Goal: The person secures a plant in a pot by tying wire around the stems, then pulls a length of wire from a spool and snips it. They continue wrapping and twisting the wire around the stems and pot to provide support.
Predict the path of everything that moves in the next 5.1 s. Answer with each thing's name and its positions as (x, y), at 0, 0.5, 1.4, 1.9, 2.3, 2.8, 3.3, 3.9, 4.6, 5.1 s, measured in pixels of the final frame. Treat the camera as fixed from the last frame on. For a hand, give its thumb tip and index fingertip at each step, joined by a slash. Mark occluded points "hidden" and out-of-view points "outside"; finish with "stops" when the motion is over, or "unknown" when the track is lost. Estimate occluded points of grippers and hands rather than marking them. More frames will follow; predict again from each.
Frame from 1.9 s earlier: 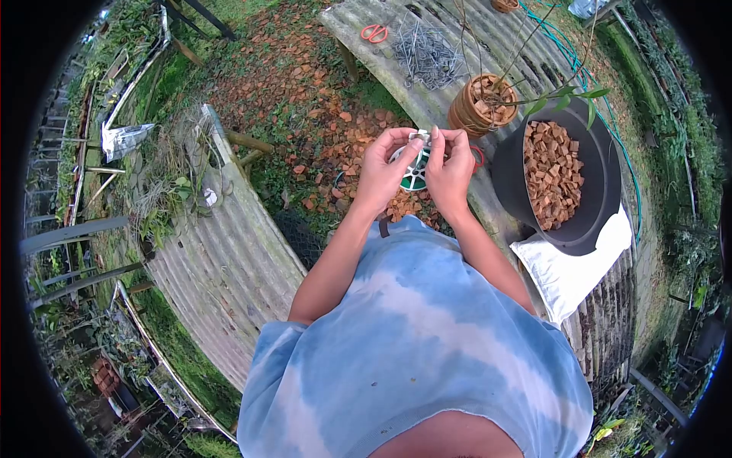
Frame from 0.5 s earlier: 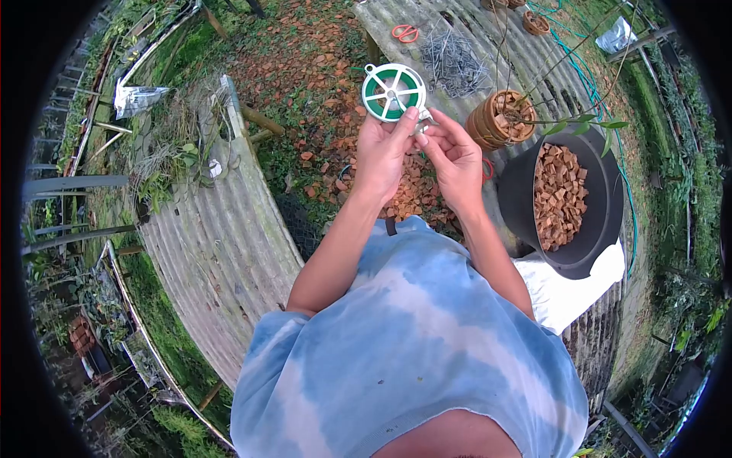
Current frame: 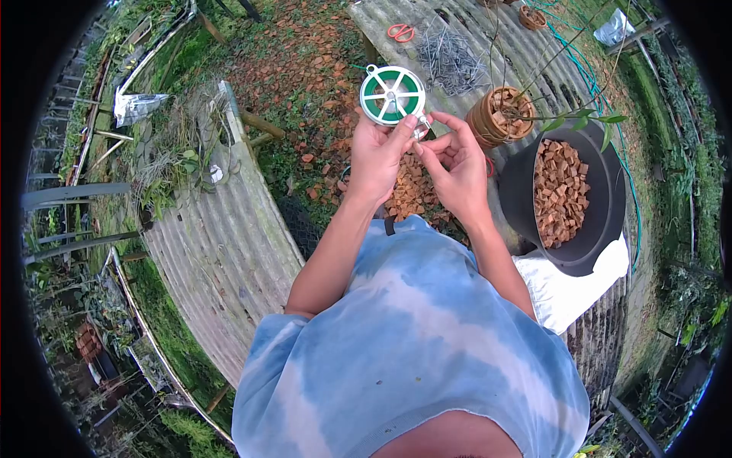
green and white wire spool: (392, 96) (403, 96) (393, 104) (385, 98) (401, 120) (412, 99) (437, 110) stops
piece of green tie wire: hidden hidden hidden (428, 139) (448, 147) (430, 115) (438, 117) (450, 125) (521, 170) (507, 135)
left hand: (412, 117)/(404, 97) (423, 121)/(418, 103) (416, 125)/(414, 118) (407, 114)/(408, 108) (416, 137)/(414, 132) (419, 112)/(419, 112) (434, 123)/(430, 118) (446, 118)/(450, 113) (514, 164)/(514, 167) (496, 125)/(497, 127)
right hand: (418, 147)/(433, 119) (432, 129)/(431, 122) (424, 126)/(422, 129) (435, 145)/(434, 150) (459, 148)/(453, 152) (437, 115)/(434, 119) (445, 116)/(440, 120) (458, 125)/(453, 128) (532, 173)/(525, 172) (521, 139)/(514, 139)

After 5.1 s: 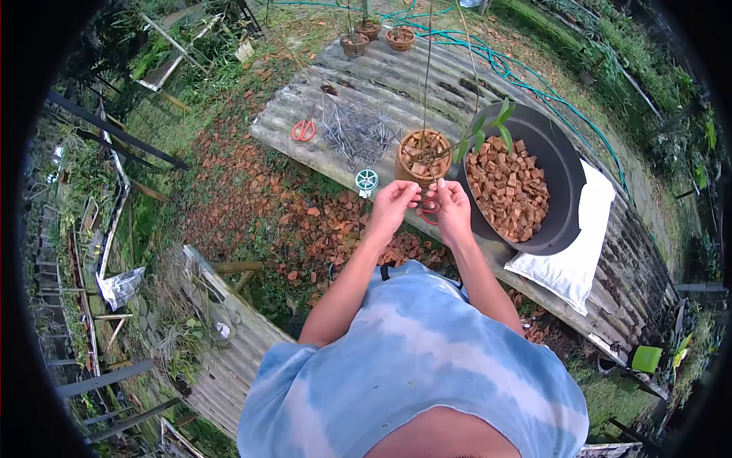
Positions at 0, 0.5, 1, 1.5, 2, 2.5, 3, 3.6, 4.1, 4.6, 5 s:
piece of green tie wire: (429, 187) (417, 186) (424, 186) (428, 190) (431, 178) (440, 174) (438, 156) (433, 148) (432, 150) stops
left hand: (414, 186)/(417, 185) (415, 189)/(418, 183) (420, 184)/(423, 190) (426, 187)/(426, 188) (411, 178)/(408, 176) (396, 141)/(398, 136) (419, 142)/(424, 128) (421, 139)/(422, 133) (420, 146)/(424, 142) (419, 151)/(427, 145) (421, 150)/(421, 145)
right hand: (442, 181)/(437, 185) (417, 190)/(418, 187) (423, 189)/(425, 188) (427, 194)/(430, 190) (448, 182)/(447, 184) (453, 163)/(453, 160) (448, 161)/(450, 158) (446, 160)/(443, 150) (441, 159)/(437, 150) (437, 157)/(435, 152) (436, 155)/(436, 150)

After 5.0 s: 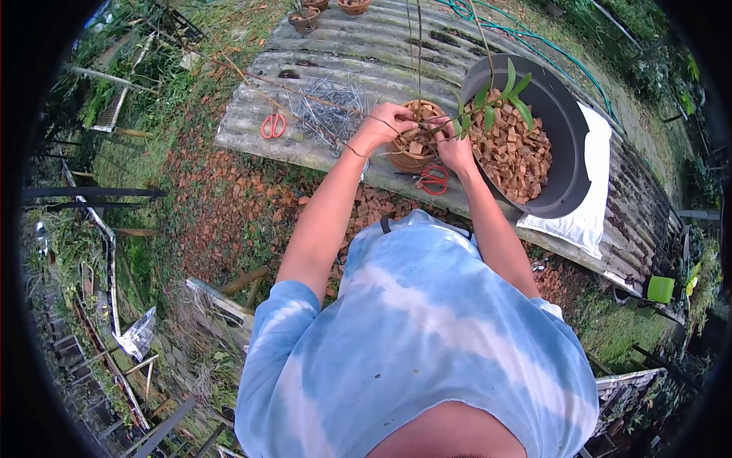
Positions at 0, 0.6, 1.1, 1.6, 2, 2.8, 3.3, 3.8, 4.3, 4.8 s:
left hand: (414, 125)/(411, 119) (415, 125)/(410, 122) (414, 125)/(409, 122) (415, 126)/(413, 121) (417, 127)/(411, 120) (416, 131)/(411, 128) (413, 128)/(409, 126) (410, 124)/(422, 104) (412, 123)/(424, 111) (412, 122)/(425, 112)
right hand: (431, 127)/(429, 121) (434, 141)/(437, 137) (432, 146)/(443, 130) (433, 138)/(436, 131) (432, 136)/(436, 138) (429, 135)/(433, 138) (431, 135)/(433, 136) stops

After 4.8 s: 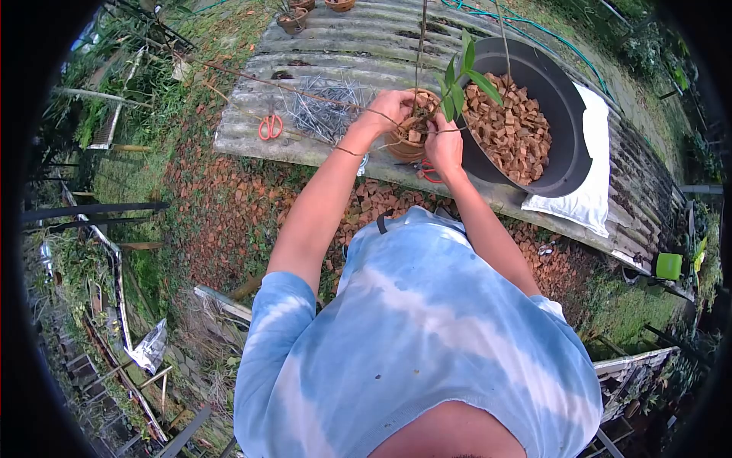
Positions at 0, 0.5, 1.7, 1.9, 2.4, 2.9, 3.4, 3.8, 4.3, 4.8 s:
left hand: (408, 110)/(421, 99) (405, 110)/(410, 99) (409, 115)/(404, 111) (406, 111)/(401, 112) (412, 116)/(404, 115) (423, 120)/(424, 114) (419, 122)/(416, 118) (413, 115)/(411, 110) (411, 117)/(418, 110) (421, 125)/(424, 114)

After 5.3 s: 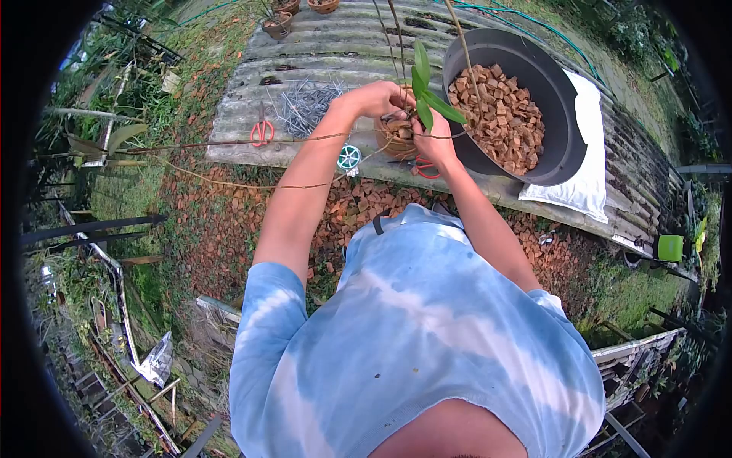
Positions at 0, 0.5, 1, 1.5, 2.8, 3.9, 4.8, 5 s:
left hand: (402, 117)/(416, 105) (420, 116)/(417, 106) (420, 113)/(411, 103) (416, 110)/(400, 103) stops

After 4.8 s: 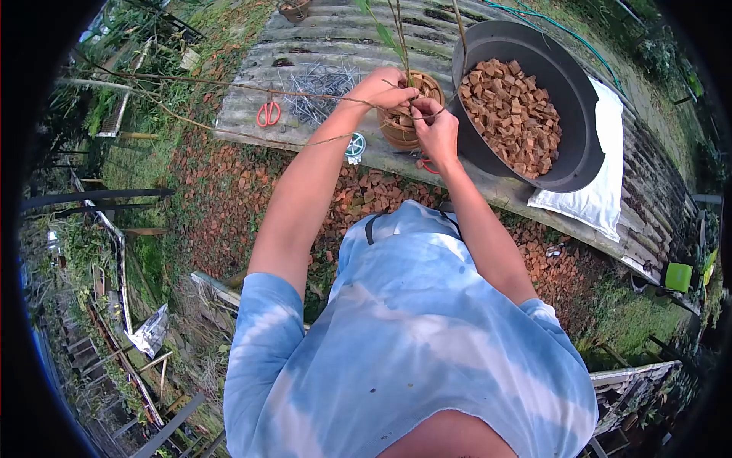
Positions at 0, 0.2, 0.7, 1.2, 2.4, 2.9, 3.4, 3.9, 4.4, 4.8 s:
left hand: (417, 92)/(407, 94) (417, 91)/(405, 90) (419, 92)/(405, 91) (416, 95)/(411, 87) (419, 95)/(413, 87) (418, 97)/(421, 87) (420, 97)/(417, 87) stops

